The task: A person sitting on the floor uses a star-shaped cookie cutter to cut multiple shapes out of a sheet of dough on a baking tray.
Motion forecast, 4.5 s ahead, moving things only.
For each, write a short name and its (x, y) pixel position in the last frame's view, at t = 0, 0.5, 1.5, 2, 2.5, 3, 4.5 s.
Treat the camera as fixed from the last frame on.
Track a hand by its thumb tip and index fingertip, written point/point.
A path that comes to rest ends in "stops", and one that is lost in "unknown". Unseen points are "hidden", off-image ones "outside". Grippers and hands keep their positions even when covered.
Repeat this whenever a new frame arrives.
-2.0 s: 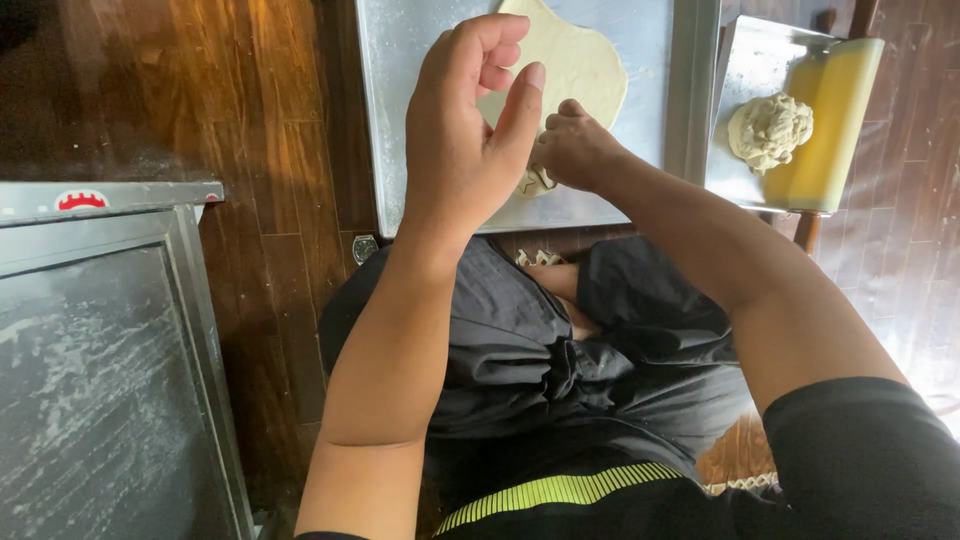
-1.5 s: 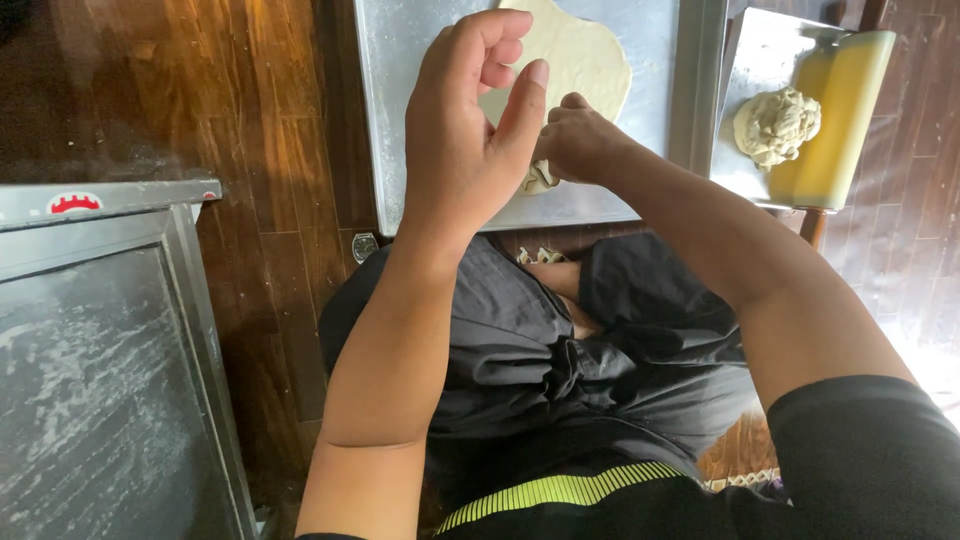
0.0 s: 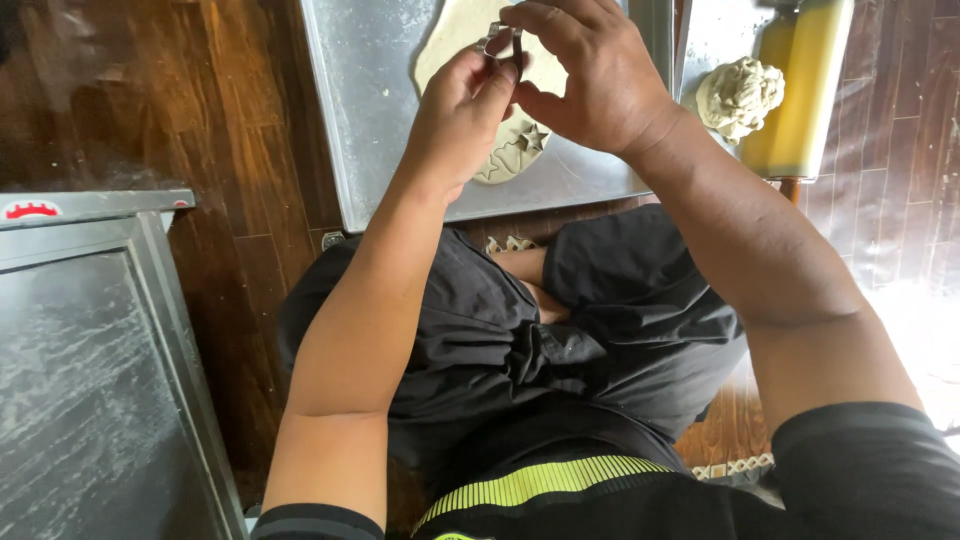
bell-shaped metal cookie cutter: (504, 48) (552, 104) (547, 105) (547, 107) stops
left hand: (512, 74)/(521, 53) (480, 55)/(467, 5) (482, 67)/(477, 20) (485, 67)/(479, 21) (484, 67)/(478, 20) (465, 54)/(461, 7) (398, 55)/(388, 18)
right hand: (522, 79)/(509, 14) (567, 122)/(552, 85) (570, 107)/(551, 83) (564, 97)/(548, 88) (551, 80)/(548, 65) (475, 99)/(495, 32) unknown

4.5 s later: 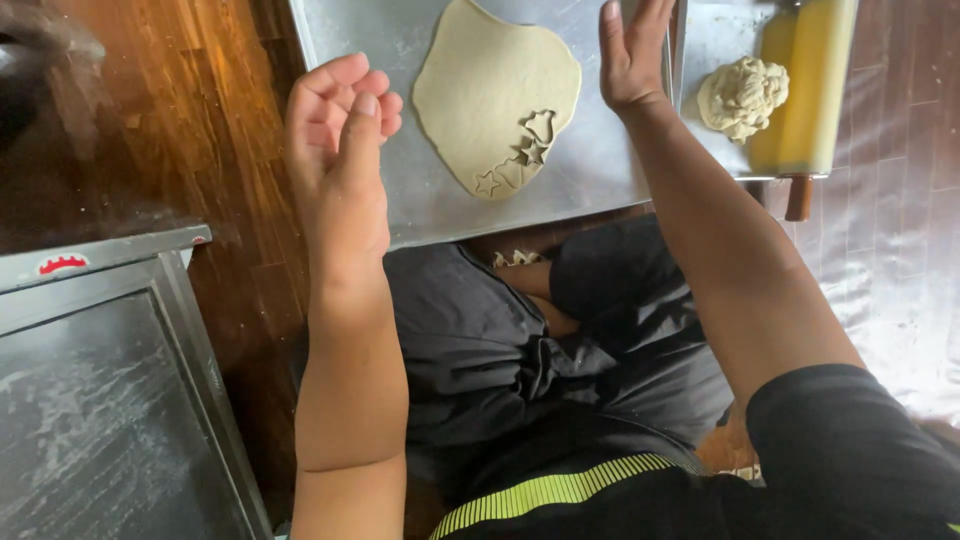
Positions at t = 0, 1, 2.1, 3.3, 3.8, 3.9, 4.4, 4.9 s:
star-shaped metal cookie cutter: (533, 153) hidden (527, 146) (602, 86) (636, 87) (635, 83) (644, 65) (570, 102)
left hand: (375, 104)/(364, 68) (392, 102)/(376, 46) (335, 88)/(328, 61) (510, 140)/(503, 121) (547, 214)/(545, 208) (542, 214)/(541, 210) (505, 226)/(506, 216) (592, 300)/(590, 293)

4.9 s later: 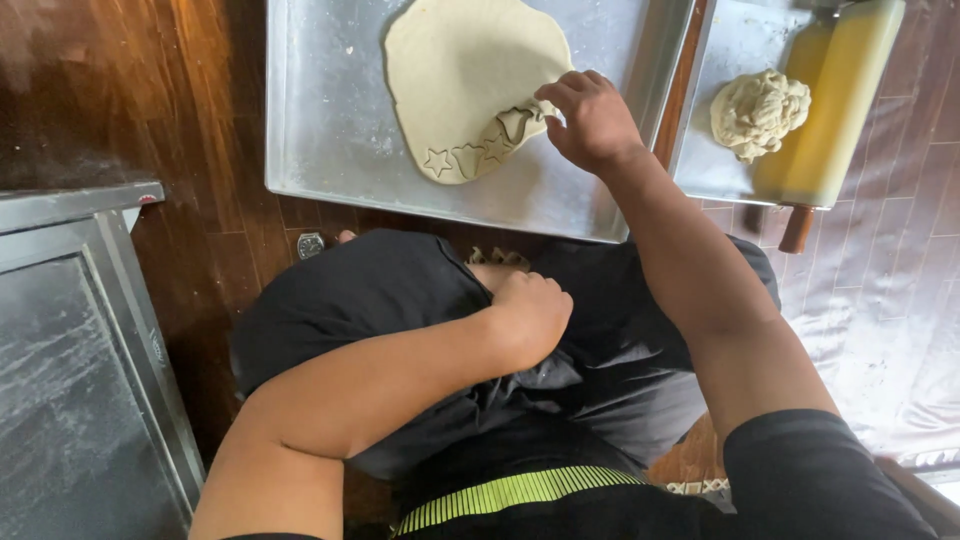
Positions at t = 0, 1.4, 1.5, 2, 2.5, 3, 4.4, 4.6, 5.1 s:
left hand: (543, 320)/(543, 311) (535, 318)/(543, 297) (534, 319)/(543, 296) (536, 316)/(543, 297) (539, 316)/(544, 296) (545, 311)/(546, 297) (542, 316)/(531, 263) (552, 310)/(545, 280) (540, 295)/(542, 274)
right hand: (559, 118)/(544, 95) (563, 127)/(547, 89) (561, 128)/(547, 89) (562, 128)/(547, 91) (583, 92)/(586, 55) (482, 55)/(506, 9) (560, 24)/outside unknown

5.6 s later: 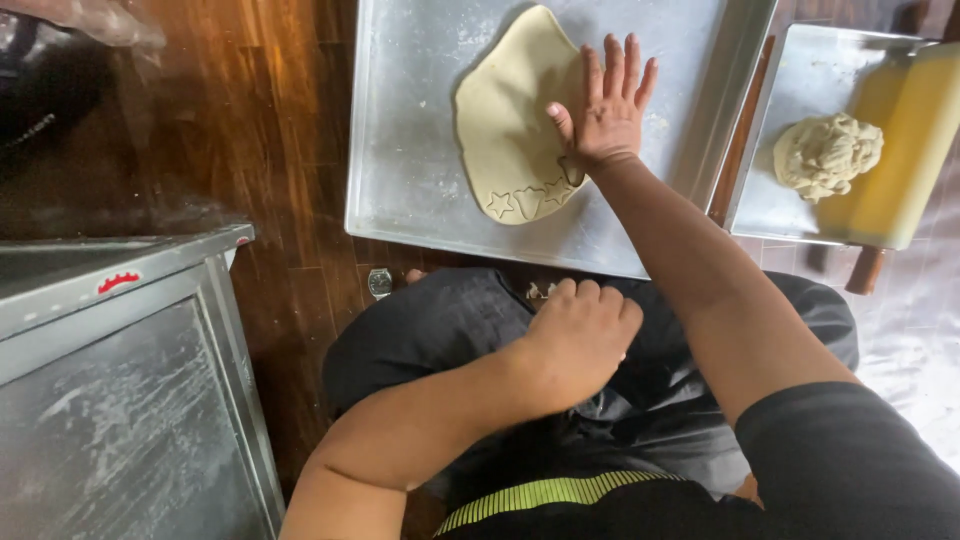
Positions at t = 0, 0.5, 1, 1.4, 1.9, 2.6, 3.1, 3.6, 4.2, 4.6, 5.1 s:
bell-shaped metal cookie cutter: (570, 171) (570, 171) (570, 171) (570, 171) (570, 171) (570, 171) (570, 171) (570, 171) (582, 154) (580, 154) (604, 139)
left hand: (609, 334)/(609, 309) (594, 371)/(600, 323) (590, 346)/(608, 316) (593, 339)/(610, 317) (593, 341)/(612, 316) (604, 341)/(604, 324) (604, 348)/(603, 335) (604, 335)/(605, 334) (606, 337)/(610, 333) (608, 343)/(615, 328) (613, 342)/(610, 323)
right hand: (548, 97)/(593, 40) (624, 152)/(622, 131) (606, 157)/(602, 146) (606, 155)/(604, 148) (584, 179)/(582, 176) (558, 133)/(577, 109) (497, 146)/(529, 62) (590, 127)/(592, 129) (592, 154)/(590, 154) (586, 152)/(590, 156) (616, 141)/(627, 138)

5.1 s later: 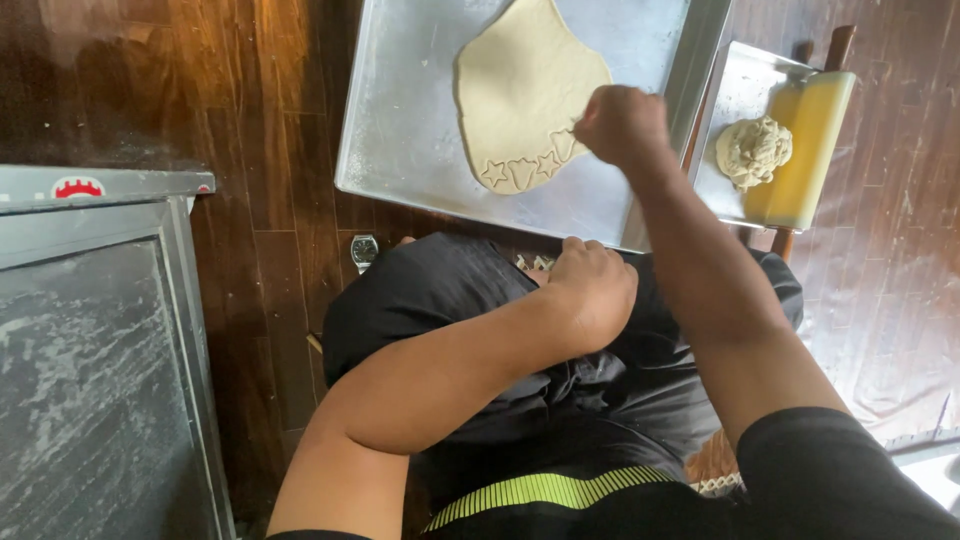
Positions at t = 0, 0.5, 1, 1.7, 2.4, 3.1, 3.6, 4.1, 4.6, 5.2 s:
bell-shaped metal cookie cutter: (579, 127) (612, 176) (602, 175) (620, 105) (587, 99) (564, 100) (566, 114) stops
large metal baking tray with dough sheet: (528, 78) (528, 78) (528, 78) (528, 78) (519, 78) (499, 67) (500, 75) (501, 77) (505, 80) (503, 87)
left hand: (607, 299)/(602, 283) (590, 274)/(584, 274) (545, 177)/(542, 139) (579, 247)/(570, 227) (565, 243)/(563, 239) (547, 237)/(541, 231) (540, 248)/(538, 234) (543, 246)/(539, 239) stops
right hand: (589, 130)/(598, 128) (624, 175)/(630, 170) (605, 191)/(617, 174) (619, 124)/(632, 92) (681, 144)/(691, 119) (598, 115)/(575, 75) (595, 122)/(576, 89) (632, 79)/(623, 39) (537, 42)/(564, 1) (526, 57)/(564, 1)

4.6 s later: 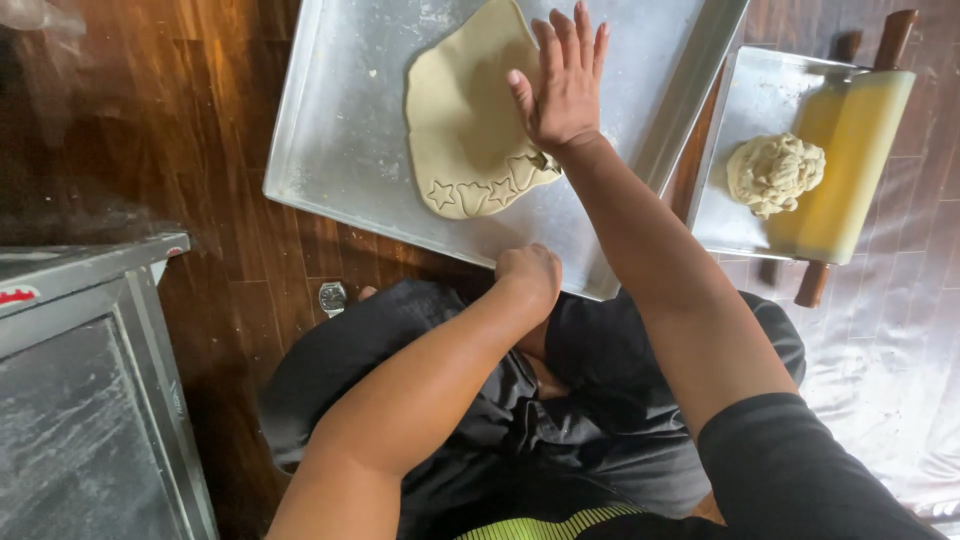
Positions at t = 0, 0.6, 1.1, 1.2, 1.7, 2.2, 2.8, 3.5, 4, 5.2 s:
star-shaped metal cookie cutter: (549, 162) (549, 162) (549, 162) (549, 162) (549, 162) hidden hidden hidden hidden (605, 155)
large metal baking tray with dough sheet: (495, 98) (497, 102) (497, 101) (475, 97) (514, 107) (507, 116) stops
left hand: (538, 283)/(536, 264) (539, 276)/(533, 269) (539, 276)/(536, 267) (541, 270)/(536, 267) (585, 282)/(577, 272) (322, 232)/(311, 229) (337, 236)/(325, 230) (329, 239)/(325, 238) (331, 240)/(325, 233) (343, 245)/(331, 241)
right hand: (508, 71)/(538, 21) (497, 88)/(541, 18) (503, 82)/(555, 4) (544, 54)/outside (663, 146)/(720, 130) (572, 81)/(624, 38) (524, 58)/outside (550, 98)/(601, 44) (530, 105)/(586, 40) (599, 169)/(611, 155)

